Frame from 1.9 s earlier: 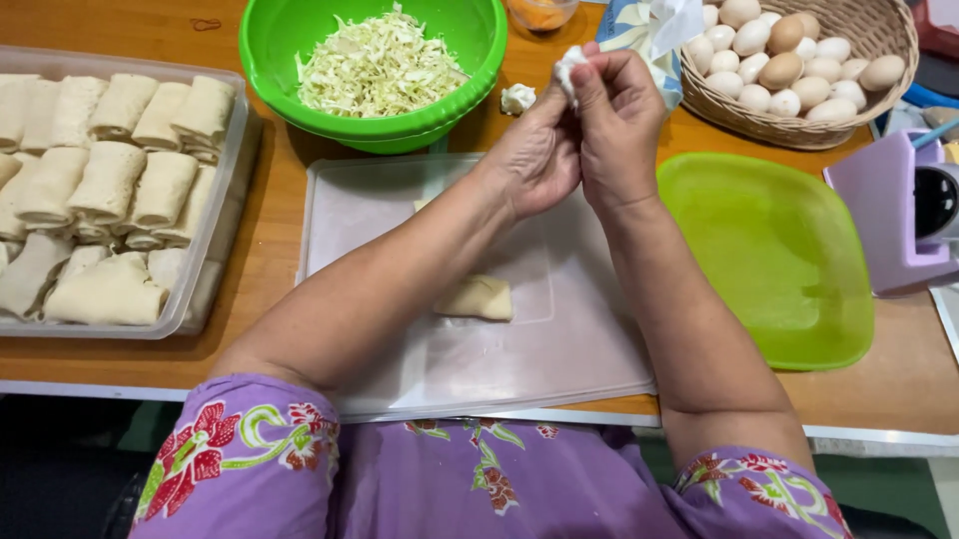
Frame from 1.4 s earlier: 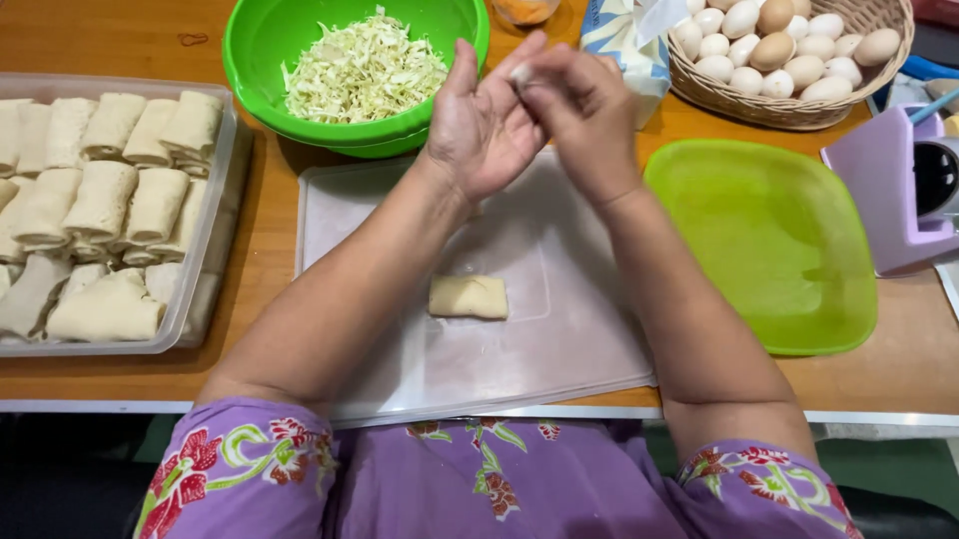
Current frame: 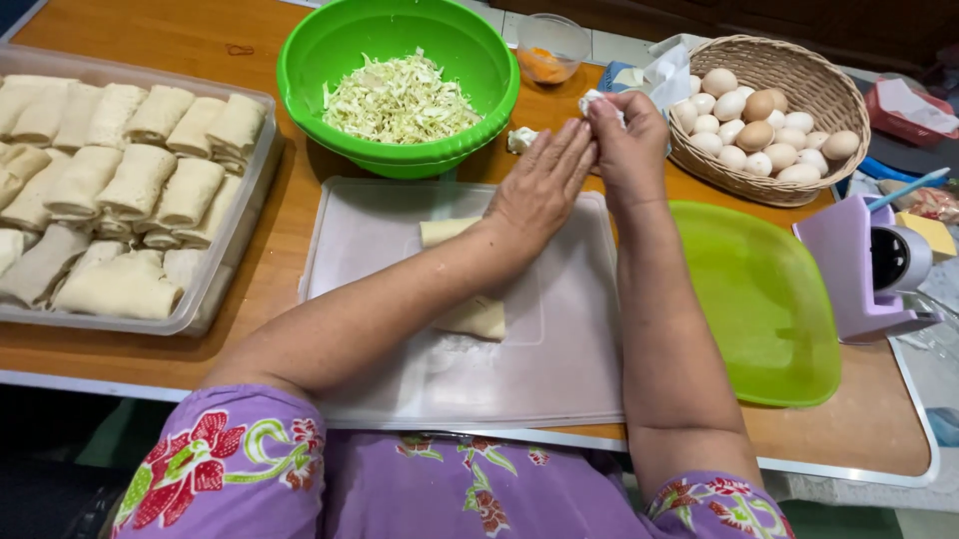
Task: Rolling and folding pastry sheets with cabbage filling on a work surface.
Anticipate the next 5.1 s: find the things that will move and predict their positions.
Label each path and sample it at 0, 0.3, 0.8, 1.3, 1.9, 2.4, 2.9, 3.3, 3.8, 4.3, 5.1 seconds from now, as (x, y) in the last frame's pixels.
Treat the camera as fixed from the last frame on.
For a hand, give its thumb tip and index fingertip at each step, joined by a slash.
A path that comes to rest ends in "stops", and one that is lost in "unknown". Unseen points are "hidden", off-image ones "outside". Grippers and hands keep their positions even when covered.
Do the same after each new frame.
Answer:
crumpled white tissue: (595, 105) (561, 133) (603, 85) (561, 124) (537, 100) (541, 121) (552, 131) (559, 152) (570, 160) stops
rolled pastry parcel: (453, 234) (453, 234) (453, 234) (453, 234) (453, 234) (453, 234) (453, 234) (453, 234) (453, 234) (460, 233) (338, 198)
left hand: (568, 187)/(585, 139) (554, 165)/(565, 110) (565, 130)/(563, 99) (545, 107)/(566, 103) (512, 80)/(550, 86) (544, 117)/(554, 111) (555, 132)/(570, 125) (569, 158)/(554, 148) (492, 197)/(492, 192) (452, 248)/(453, 232) (395, 220)/(404, 195)
right hand: (598, 100)/(597, 102) (557, 131)/(560, 128) (611, 89)/(606, 87) (556, 116)/(561, 116) (550, 109)/(543, 108) (546, 132)/(562, 133) (558, 140)/(573, 134) (610, 117)/(603, 94) (727, 105)/(724, 83) (600, 134)/(603, 111) (603, 155)/(609, 138)

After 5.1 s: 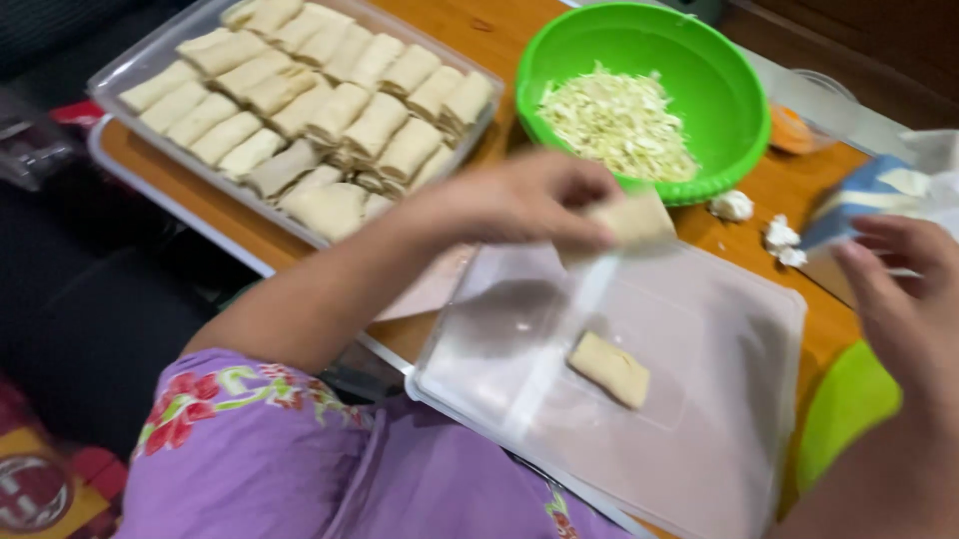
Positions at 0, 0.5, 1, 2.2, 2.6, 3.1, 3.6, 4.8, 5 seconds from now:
rolled pastry parcel: (622, 226) (288, 132) (292, 161) (316, 176) stops
rolled pastry parcel: (608, 370) (608, 370) (608, 370) (608, 370) (608, 370) (631, 362) (644, 340) (647, 359) (648, 356)
left hand: (603, 240)/(615, 215) (283, 139)/(290, 120) (288, 168)/(283, 147) (314, 158)/(297, 124) (597, 347)/(623, 310) (603, 371)/(621, 340) (612, 359)/(642, 324) (642, 329)/(643, 324) (643, 323)/(645, 323)

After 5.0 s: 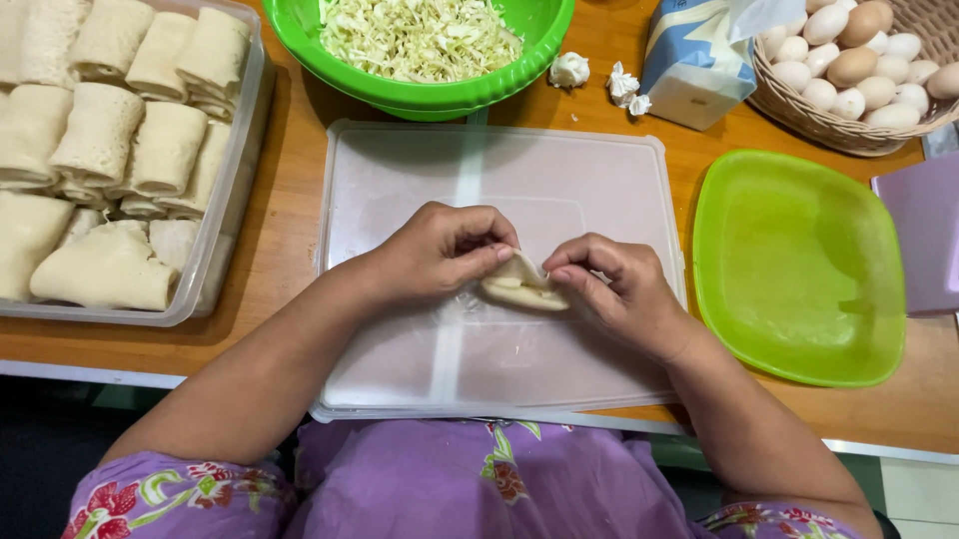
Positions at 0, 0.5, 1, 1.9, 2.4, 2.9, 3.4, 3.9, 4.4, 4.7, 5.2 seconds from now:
rolled pastry parcel: (523, 284) (513, 320) (517, 286) (516, 228) (514, 227) (516, 233) (513, 233) (514, 254) (500, 258) (506, 263) (509, 231)
left hand: (506, 257)/(509, 253) (506, 289)/(513, 294) (505, 239)/(513, 224) (501, 191)/(508, 158) (506, 264)/(494, 241) (504, 286)/(499, 260) (488, 257)/(480, 251) (473, 275)/(467, 265) (446, 301)/(434, 291) (448, 300)/(446, 291) (498, 300)/(500, 284)
right hand: (558, 272)/(556, 266) (550, 295)/(541, 291) (559, 232)/(550, 214) (552, 189)/(551, 158) (528, 239)/(521, 220) (529, 243)/(521, 231) (525, 247)/(513, 224) (507, 223)/(494, 214) (468, 230)/(461, 223) (464, 233)/(458, 223) (537, 247)/(525, 233)

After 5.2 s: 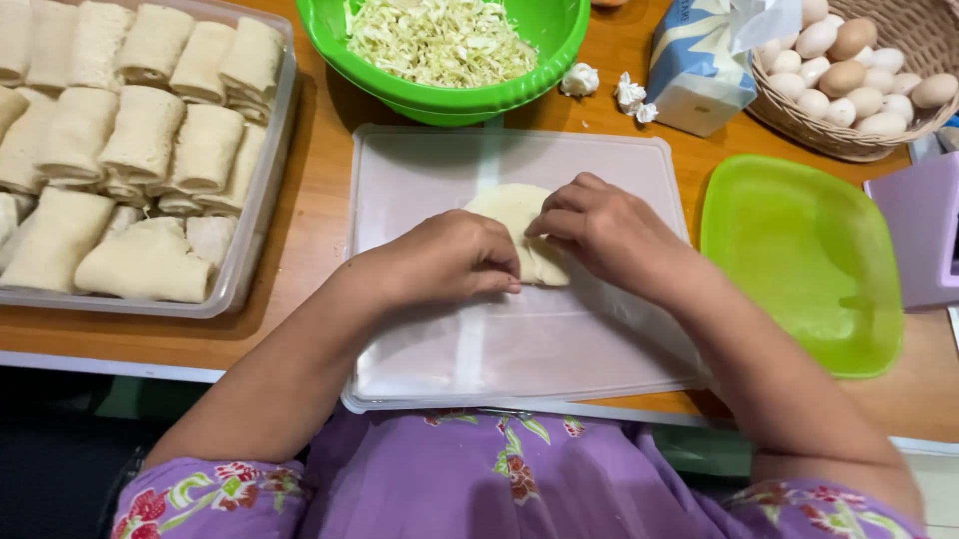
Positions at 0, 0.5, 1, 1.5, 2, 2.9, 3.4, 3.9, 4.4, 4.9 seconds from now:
rolled pastry parcel: (518, 234) (522, 226) (519, 208) (540, 224) (542, 228) (534, 226) (534, 226) (537, 229) (540, 230) (533, 227)
left hand: (514, 294)/(514, 280) (527, 272)/(530, 251) (524, 264)/(538, 241) (525, 270)/(536, 245) (534, 290)/(547, 258) (531, 297)/(546, 265) (530, 300)/(545, 265) (532, 298)/(545, 268) (524, 264)/(533, 244) (501, 252)/(532, 240)
right hand: (548, 245)/(537, 232) (535, 243)/(536, 232) (565, 225)/(561, 213) (617, 243)/(603, 235) (587, 275)/(590, 252) (573, 282)/(580, 269) (574, 275)/(581, 264) (589, 252)/(591, 248) (575, 252)/(573, 243) (577, 253)/(553, 241)

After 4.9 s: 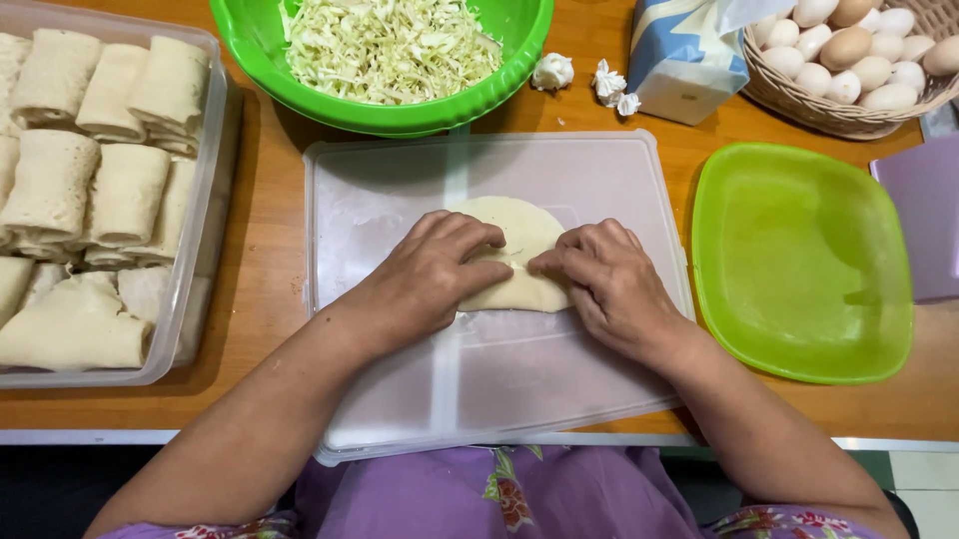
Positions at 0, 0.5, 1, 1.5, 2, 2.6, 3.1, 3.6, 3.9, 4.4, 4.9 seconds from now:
rolled pastry parcel: (511, 253) (516, 254) (519, 260) (517, 260) (509, 256) (495, 257) (497, 256) (501, 262) (495, 264) (483, 277) (465, 294)
left hand: (477, 284)/(510, 270) (477, 279)/(506, 266) (473, 276)/(501, 261) (476, 280)/(508, 266) (525, 345)/(539, 295) (513, 300)/(535, 246) (516, 307)/(528, 274) (502, 293)/(529, 267) (495, 322)/(527, 315) (476, 331)/(515, 320) (420, 237)/(443, 221)
right hand: (561, 278)/(534, 267) (591, 258)/(566, 240) (589, 253)/(563, 234) (592, 267)/(569, 254) (578, 314)/(566, 294) (543, 314)/(536, 301) (537, 323)/(523, 307) (548, 301)/(553, 272) (570, 280)/(567, 255) (531, 276)/(508, 261) (483, 220)/(470, 205)

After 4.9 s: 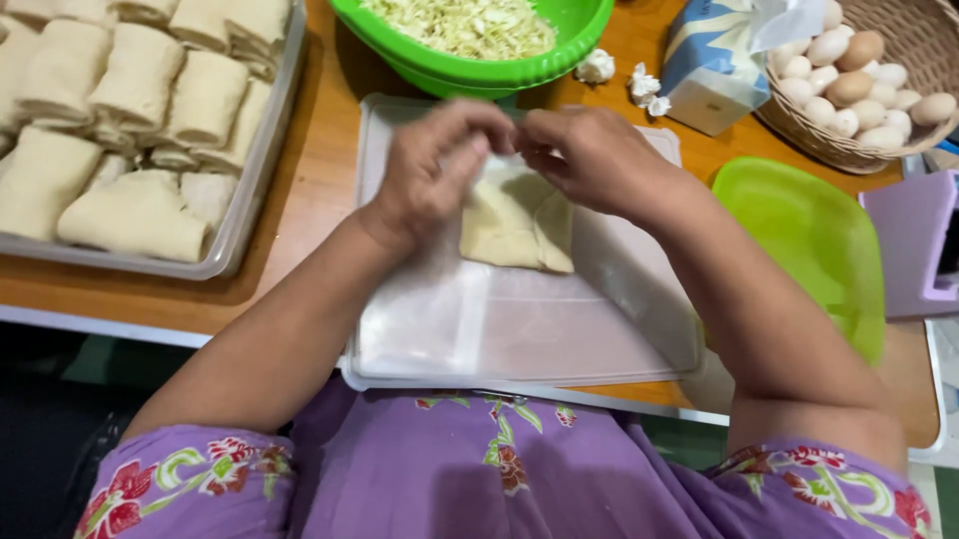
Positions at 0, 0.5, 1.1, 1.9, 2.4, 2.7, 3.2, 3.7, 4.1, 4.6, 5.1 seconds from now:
crumpled white tissue: (646, 88) (646, 88) (646, 88) (646, 88) (680, 82) (704, 78) (752, 70) (677, 80) (676, 85) (673, 70) (670, 65)
rolled pastry parcel: (517, 219) (503, 235) (528, 222) stops
left hand: (485, 161)/(509, 149) (386, 72)/(410, 44) (470, 238)/(476, 212) (519, 275)/(524, 248) (528, 199)/(530, 171) (510, 160)/(518, 119) (619, 99)/(625, 83) (673, 52)/(677, 62) (672, 48)/(657, 72) (660, 64)/(661, 62) (663, 56)/(658, 60)
right hand: (530, 168)/(521, 153) (465, 221)/(449, 215) (527, 213)/(520, 198) (563, 221)/(545, 216) (633, 81)/(638, 56) (640, 82)/(639, 76) (761, 30)/(764, 15) (682, 87)/(698, 65) (691, 73)/(704, 56) (682, 69)/(681, 70) (666, 66)/(671, 40)

